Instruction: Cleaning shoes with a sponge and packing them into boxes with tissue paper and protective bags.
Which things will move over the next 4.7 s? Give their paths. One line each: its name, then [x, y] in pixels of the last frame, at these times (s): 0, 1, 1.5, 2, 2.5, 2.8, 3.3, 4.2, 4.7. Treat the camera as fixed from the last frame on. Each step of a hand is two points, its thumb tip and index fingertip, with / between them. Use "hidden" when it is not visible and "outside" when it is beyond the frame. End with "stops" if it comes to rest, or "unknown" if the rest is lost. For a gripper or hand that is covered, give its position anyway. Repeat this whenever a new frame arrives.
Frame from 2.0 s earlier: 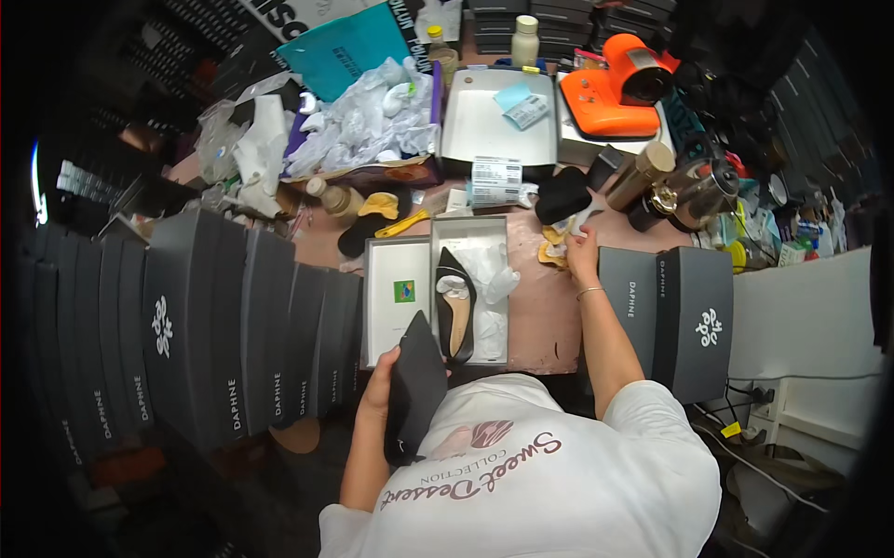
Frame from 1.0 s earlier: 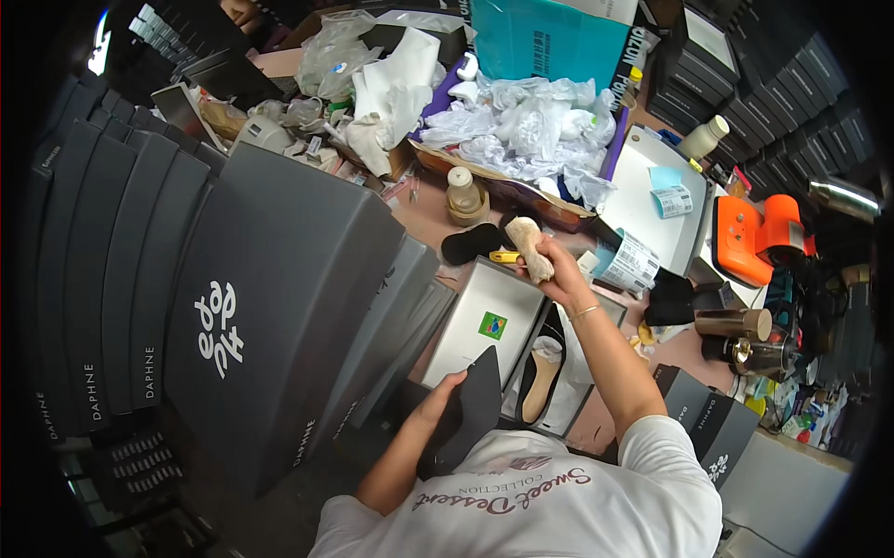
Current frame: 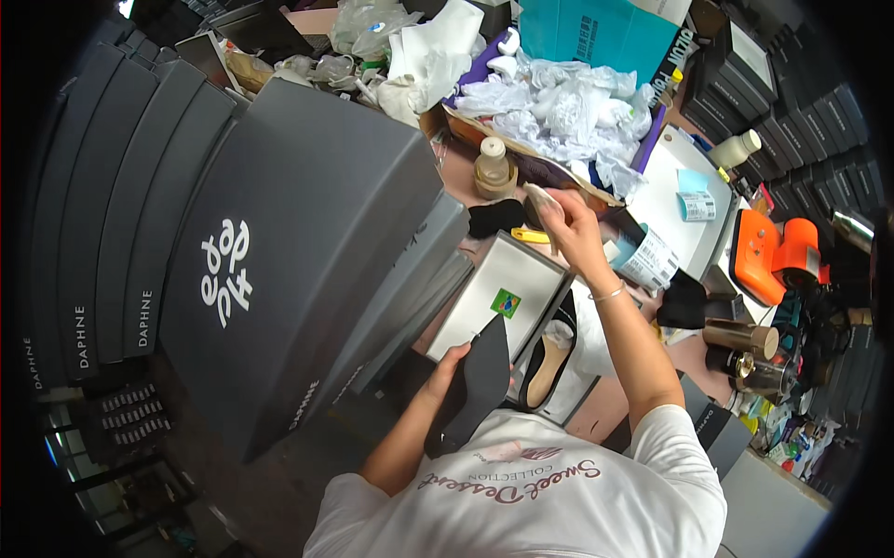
black pointed-toe shoe: [474, 384] [470, 383] [461, 389] [491, 427] [484, 431] [476, 422] [477, 419] [480, 419] [484, 418]
yellow cleaning sponge: [543, 204] [565, 152] [489, 193] [545, 480] [543, 496] [529, 493] [571, 484] [530, 481] [544, 479]
clear bottle with white cap: [493, 163] [527, 153] [489, 162] [494, 168] stops
left hand: [466, 340]/[504, 345] [468, 343]/[503, 351] [449, 342]/[492, 352] [493, 370]/[519, 370] [485, 371]/[510, 366] [472, 367]/[499, 364] [459, 359]/[499, 368] [465, 367]/[499, 374] [470, 359]/[515, 378]
right hand: [544, 208]/[541, 193] [571, 158]/[584, 144] [531, 166]/[527, 160] [517, 394]/[523, 390] [494, 414]/[501, 409] [487, 428]/[501, 425] [510, 428]/[514, 424] [472, 431]/[480, 424] [493, 457]/[500, 452]

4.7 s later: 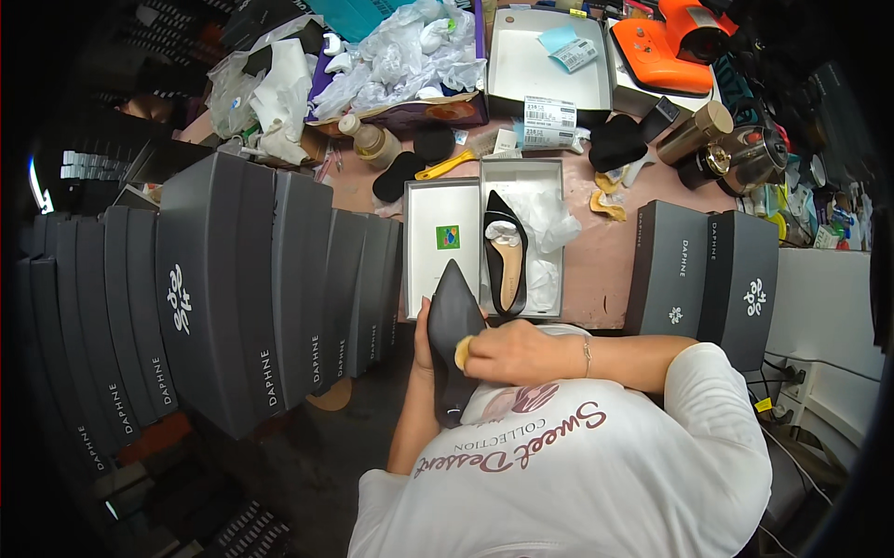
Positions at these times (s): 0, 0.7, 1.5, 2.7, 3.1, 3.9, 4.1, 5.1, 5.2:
black pointed-toe shoe: [451, 339] [445, 238] stops
black pointed-toe shoe: [504, 254] [504, 245] [482, 332] [468, 344] [466, 329] [468, 336] stops
yellow cleaning sponge: [464, 352] [532, 247] [463, 207] [465, 265] [450, 350] [489, 307] [488, 278] [488, 260] [485, 255]
left hand: [418, 295]/[469, 292] [533, 297]/[514, 289] [464, 265]/[503, 264] [433, 294]/[484, 276] [434, 287]/[477, 271] [431, 287]/[485, 260] [423, 290]/[476, 273] [430, 292]/[492, 282] [428, 294]/[492, 283]
right hand: [479, 373]/[482, 364] [533, 246]/[537, 251] [460, 195]/[460, 201] [472, 308]/[479, 301] [459, 340]/[462, 331] [492, 323]/[502, 312] [486, 299]/[494, 289] [494, 275]/[497, 267] [488, 277]/[491, 269]

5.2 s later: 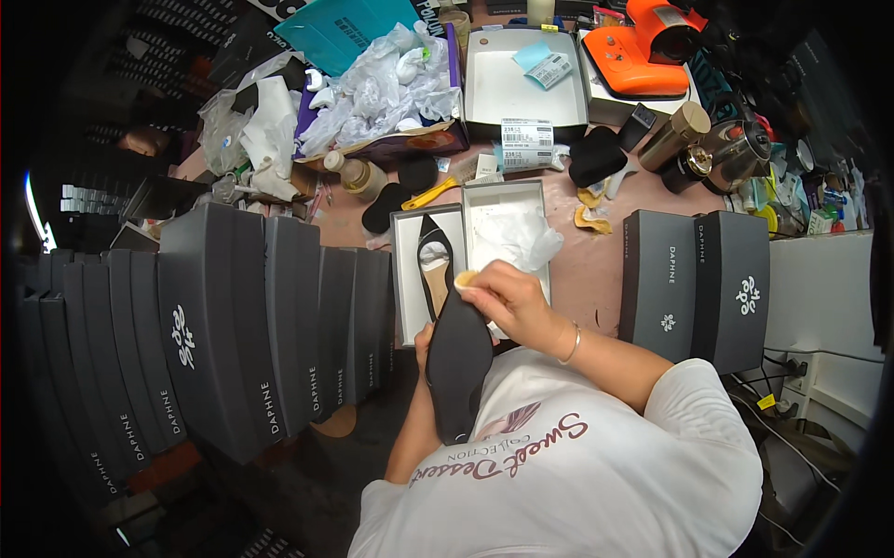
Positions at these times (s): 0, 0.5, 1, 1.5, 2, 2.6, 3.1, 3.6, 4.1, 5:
black pointed-toe shoe: [458, 363] [462, 358] [462, 360] [465, 368] [461, 362] [412, 316] [401, 280] [410, 297] [407, 312] [446, 351]
yellow cleaning sponge: [467, 280] [466, 264] [474, 271] [466, 291] [454, 270] [415, 198] [337, 156] [422, 141] [340, 154] [393, 284]
clear bottle with white cap: [351, 172] [351, 172] [351, 172] [351, 172] [351, 172] [351, 172] [345, 173] [382, 142] [342, 175] [332, 181]
left hand: [417, 321]/[479, 305] [420, 317]/[479, 303] [423, 335]/[475, 294] [429, 337]/[476, 305] [426, 340]/[474, 301] [382, 296]/[411, 258] [365, 272]/[390, 232] [376, 282]/[403, 243] [371, 295]/[394, 261] [401, 327]/[416, 284]
right hand: [470, 302]/[473, 293] [468, 280]/[470, 274] [486, 286]/[478, 271] [470, 312]/[469, 302] [459, 284]/[461, 276] [409, 191]/[403, 188] [350, 171]/[331, 160] [411, 118]/[422, 108] [341, 165]/[338, 154] [409, 306]/[404, 295]

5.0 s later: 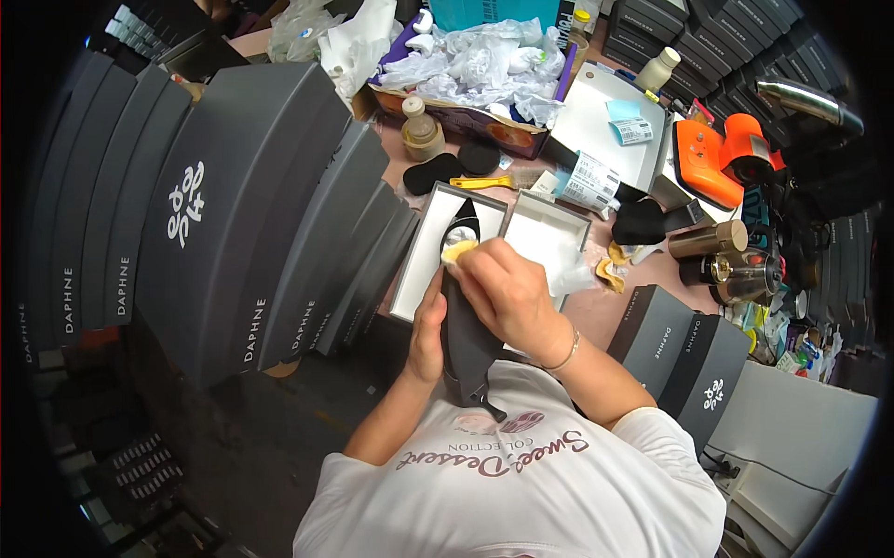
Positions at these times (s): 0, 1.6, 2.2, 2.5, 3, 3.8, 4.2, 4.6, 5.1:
yellow cleaning sponge: [458, 252] [465, 269] [465, 255] [462, 248] [470, 272] [467, 277] [467, 263] [463, 248] [476, 257]
right hand: [463, 280]/[467, 268] [468, 296]/[472, 281] [473, 280]/[475, 264] [474, 279]/[474, 264] [480, 299]/[478, 283] [471, 292]/[473, 279] [473, 287]/[475, 272] [475, 281]/[480, 269] [480, 280]/[487, 270]

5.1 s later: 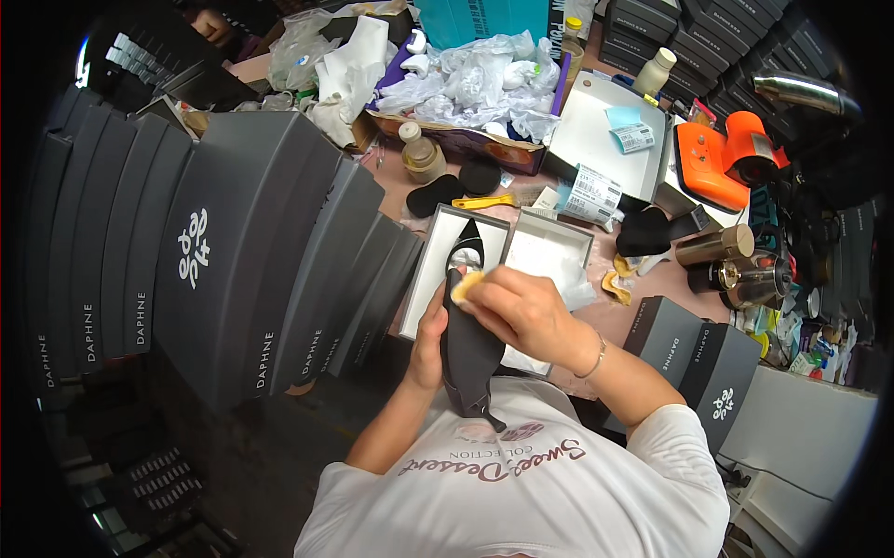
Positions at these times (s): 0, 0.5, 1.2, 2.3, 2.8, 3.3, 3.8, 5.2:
black pointed-toe shoe: [471, 350] [467, 350] [484, 346] [478, 316] [456, 282] [476, 325] [445, 337] [452, 284]
yellow cleaning sponge: [468, 286] [464, 298] [473, 264] [603, 305] stops
black oval sponge pad: [644, 229] [644, 229] [644, 229] [645, 230] [478, 177] [462, 236] [449, 359] [492, 334]
left hand: [439, 308]/[465, 272] [434, 306]/[460, 272] [437, 292]/[467, 267] [452, 272]/[495, 279] [425, 253]/[472, 255] [436, 287]/[480, 284] [402, 300]/[459, 301] [433, 281]/[479, 290]
right hand: [470, 310]/[476, 300] [464, 311]/[470, 303] [485, 301]/[491, 292] [637, 261]/[648, 243] [482, 182]/[481, 177] [460, 275]/[470, 269] [454, 373]/[460, 367] [512, 372]/[497, 354]

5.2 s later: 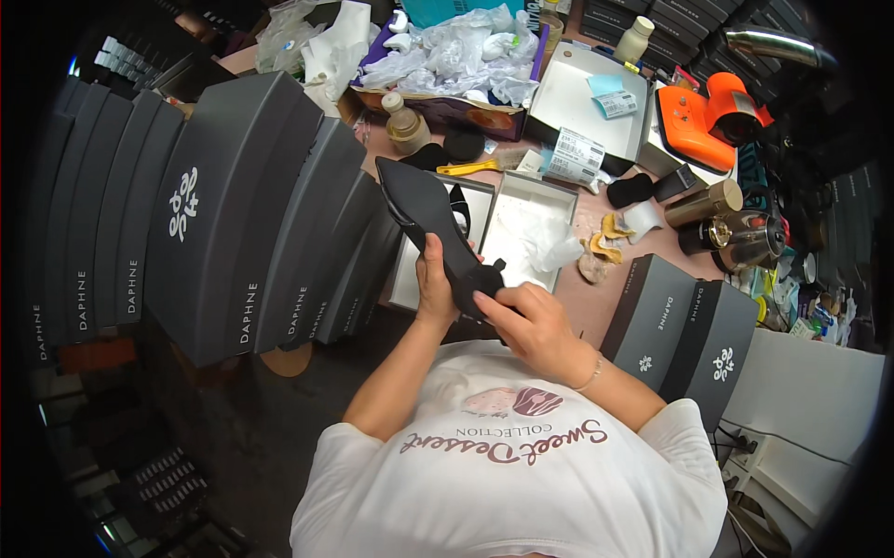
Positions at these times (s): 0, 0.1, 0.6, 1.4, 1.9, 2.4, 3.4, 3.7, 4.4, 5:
black pointed-toe shoe: [460, 212] [460, 212] [460, 212] [460, 212] [460, 212] [460, 212] [460, 212] [442, 238] [464, 237] [435, 277]
black pointed-toe shoe: [434, 234] [441, 228] [483, 236] [519, 220] [433, 316] [456, 270] [505, 224] stops
black oval sponge pad: [478, 286] [470, 292] [507, 312] [545, 248] [474, 290] [488, 272] [541, 254] [504, 246] [498, 243] [516, 268]
left hand: [417, 235]/[464, 246] [417, 236]/[472, 247] [450, 244]/[500, 254] [491, 265]/[476, 229] [472, 280]/[507, 287] [456, 258]/[472, 253] [484, 291]/[479, 294] [432, 256]/[420, 249] [435, 273]/[468, 277] [430, 265]/[457, 263]
right hand: [500, 325]/[483, 305] [495, 326]/[478, 309] [532, 330]/[510, 318] [521, 251]/[528, 221] [483, 320]/[456, 279] [499, 295]/[486, 272] [542, 271]/[544, 250] [510, 263]/[512, 243] [488, 258]/[484, 242] [525, 283]/[522, 261]

